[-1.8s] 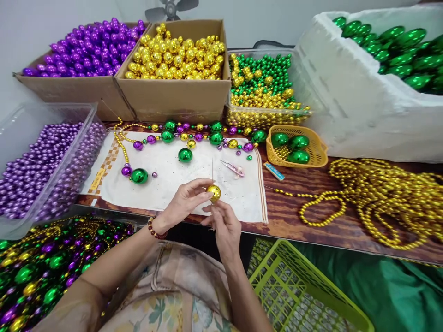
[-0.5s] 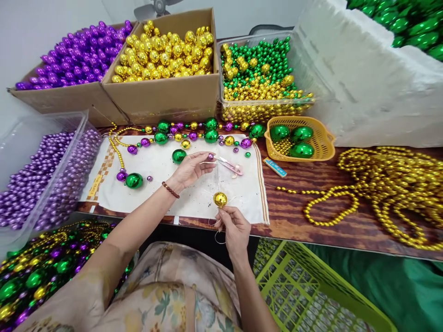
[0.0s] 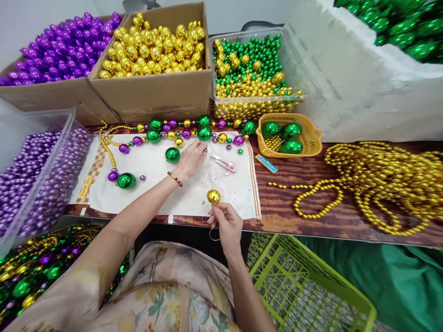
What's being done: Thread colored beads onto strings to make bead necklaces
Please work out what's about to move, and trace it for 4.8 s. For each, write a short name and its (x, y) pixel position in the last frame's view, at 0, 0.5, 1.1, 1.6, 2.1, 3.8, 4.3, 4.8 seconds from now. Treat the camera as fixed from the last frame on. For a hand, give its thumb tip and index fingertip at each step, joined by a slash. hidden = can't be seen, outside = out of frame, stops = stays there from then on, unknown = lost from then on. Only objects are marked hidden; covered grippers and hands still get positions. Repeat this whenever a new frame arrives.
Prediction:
large gold bead: (213, 196) (219, 202) (216, 200) (208, 205) (207, 199) (156, 178) stops
small green bead: (240, 151) (224, 153) (198, 156) (187, 161) (195, 169) (166, 184) stops
large purple bead: (124, 148) (124, 148) (124, 148) (124, 148) (124, 148) hidden (152, 151) (188, 162)
long threaded needle: (212, 180) (225, 183) (214, 182) (198, 187) (201, 186) (282, 192) (233, 182) (206, 185)
left hand: (204, 152)/(208, 152) (244, 152)/(246, 157) (197, 153)/(202, 153) (186, 155)/(192, 158) (194, 161)/(201, 166) (132, 145)/(126, 142) (155, 157)/(148, 141) (191, 171)/(191, 154)
right hand: (214, 205)/(213, 209) (222, 207)/(220, 213) (214, 210)/(215, 214) (205, 216)/(207, 219) (205, 210)/(206, 213) (265, 197)/(272, 197) (225, 199)/(224, 195) (211, 211)/(205, 206)

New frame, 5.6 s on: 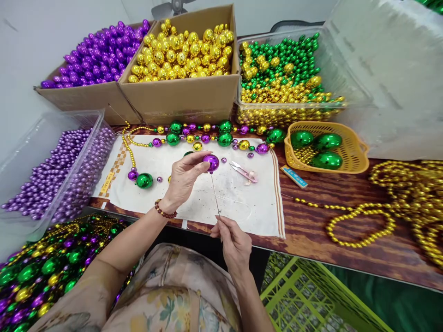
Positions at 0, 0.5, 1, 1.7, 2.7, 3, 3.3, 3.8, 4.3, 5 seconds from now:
large purple bead: (210, 163) (215, 168) (218, 177) (245, 198) (254, 209) (251, 209) (252, 209) (261, 205) (252, 208) (247, 200)
small gold bead: hidden hidden hidden hidden hidden hidden hidden (280, 117) (249, 154) (249, 188)
long threaded needle: (215, 195) (218, 196) (220, 199) (250, 182) (254, 192) (249, 193) (249, 192) (258, 184) (249, 185) (247, 181)
left hand: (210, 163)/(210, 153) (215, 168)/(215, 158) (218, 181)/(217, 166) (224, 175)/(228, 169) (275, 99)/(274, 103) (268, 106)/(271, 107) (268, 110)/(271, 110) (280, 112)/(289, 114) (249, 147)/(252, 149) (256, 175)/(258, 181)
right hand: (220, 222)/(214, 219) (220, 220)/(214, 216) (220, 220)/(214, 215) (239, 212)/(234, 210) (253, 221)/(245, 220) (252, 221)/(244, 220) (253, 221)/(245, 220) (259, 220)/(251, 219) (254, 225)/(248, 223) (243, 211)/(261, 195)

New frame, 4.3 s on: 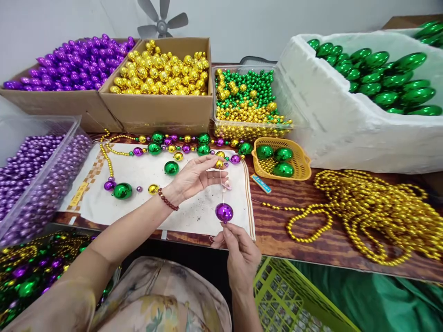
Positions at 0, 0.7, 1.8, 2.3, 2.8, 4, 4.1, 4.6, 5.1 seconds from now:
large purple bead: (224, 212) (219, 205) hidden hidden (155, 192) stops
small gold bead: (220, 164) (221, 194) (178, 196) (172, 197) (166, 198) stops
large green bead: (171, 169) (171, 169) (171, 169) (171, 169) (171, 169) (223, 201) (222, 202) (232, 207) (218, 201)
long threaded needle: (222, 192) (221, 188) hidden hidden hidden (250, 213) (249, 214) (223, 213) hidden
left hand: (220, 158)/(222, 160) (226, 183)/(229, 187) (181, 201)/(178, 199) (170, 196)/(169, 195) (168, 167)/(168, 159) (226, 208)/(224, 185) (226, 210)/(225, 187) (236, 193)/(236, 197) (227, 191)/(224, 191)
right hand: (226, 228)/(222, 227) (217, 216)/(233, 200) unknown

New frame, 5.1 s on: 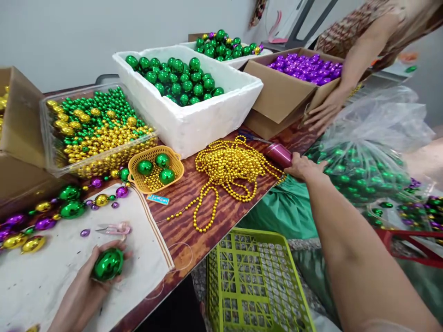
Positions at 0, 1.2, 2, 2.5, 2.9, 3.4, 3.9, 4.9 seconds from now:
large green bead: (108, 265) (105, 257) (40, 314) outside outside outside outside (62, 310)
long threaded needle: hidden hidden (86, 283) (107, 269) (78, 311) (69, 316) (71, 322) (70, 273)
left hand: (107, 247)/(118, 240) (98, 241)/(113, 239) (38, 319)/(59, 275) outside/(20, 317) outside outside outside outside/(53, 286)
right hand: (281, 168)/(290, 159) (208, 172)/(205, 166) (84, 310)/(87, 298) (103, 321)/(106, 308) outside outside outside (80, 324)/(89, 318)

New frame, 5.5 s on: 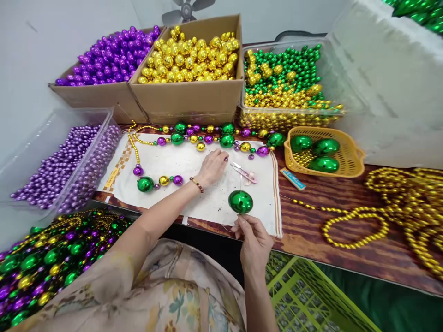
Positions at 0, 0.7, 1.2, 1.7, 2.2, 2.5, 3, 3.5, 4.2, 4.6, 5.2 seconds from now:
large green bead: (240, 201) (238, 210) (237, 211) (237, 196) (244, 219) (238, 196) (215, 187) (198, 181) stops
small light purple bead: (226, 159) (221, 168) (221, 169) hidden hidden hidden hidden (210, 186) stops
large gold bead: hidden hidden hidden hidden hidden hidden hidden hidden (262, 147) (251, 164) (251, 164)
long threaded needle: (241, 184) (234, 191) (231, 192) (233, 206) (300, 216) (394, 234) hidden hidden (285, 212) (261, 202) (255, 200)
left hand: (227, 162)/(231, 162) (220, 165)/(224, 165) (221, 164)/(227, 166) (244, 174)/(244, 179) (267, 216)/(267, 223) (241, 202)/(240, 205) (208, 188)/(207, 188) (222, 75)/(219, 74) (265, 133)/(265, 138) (253, 154)/(251, 156) (255, 161)/(253, 157)
right hand: (241, 218)/(239, 220) (244, 227)/(242, 232) (244, 227)/(241, 233) (234, 209)/(231, 213) (305, 213)/(300, 212) (358, 232)/(353, 235) unknown

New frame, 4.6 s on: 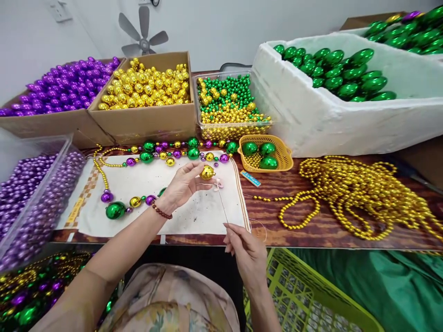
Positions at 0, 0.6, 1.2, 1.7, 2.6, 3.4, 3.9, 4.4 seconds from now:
large gold bead: (207, 172) (207, 173) (215, 185) (208, 188) (208, 195) (235, 209) (227, 208) (223, 209)
long threaded needle: (223, 204) (219, 204) (218, 206) (214, 211) (209, 206) (236, 194) (228, 192) (222, 193)
left hand: (206, 164)/(207, 166) (208, 170)/(208, 166) (216, 184)/(218, 175) (211, 195)/(213, 180) (212, 195)/(211, 187) (216, 165)/(219, 166) (210, 165)/(213, 167) (202, 168)/(204, 170)
right hand: (230, 229)/(222, 225) (227, 231)/(220, 226) (219, 226)/(212, 223) (214, 231)/(208, 228) (208, 219)/(204, 208) (233, 219)/(232, 221) (226, 219)/(224, 220) (223, 219)/(222, 221)

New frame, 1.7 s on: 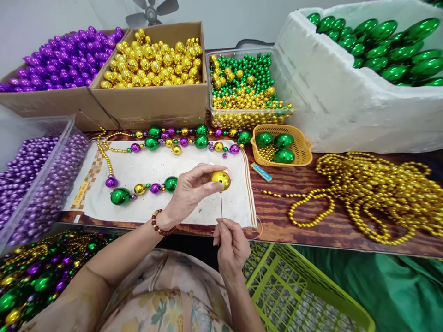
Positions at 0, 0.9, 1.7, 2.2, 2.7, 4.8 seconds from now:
small light purple bead: (225, 155) (225, 155) (222, 157) (220, 158) (216, 156) (215, 156)
large gold bead: (221, 181) (218, 187) (243, 202) (235, 201) (231, 202) (235, 209)
long threaded needle: (221, 204) (217, 198) (246, 188) (237, 185) (231, 185) (232, 192)
left hand: (224, 188)/(227, 172) (223, 188)/(222, 179) (225, 156)/(227, 157) (219, 156)/(223, 158) (210, 158)/(212, 160) (250, 62)/(252, 62)
right hand: (221, 224)/(215, 221) (216, 212)/(212, 201) (241, 213)/(239, 214) (234, 213)/(231, 213) (231, 212)/(228, 214) (237, 216)/(232, 220)

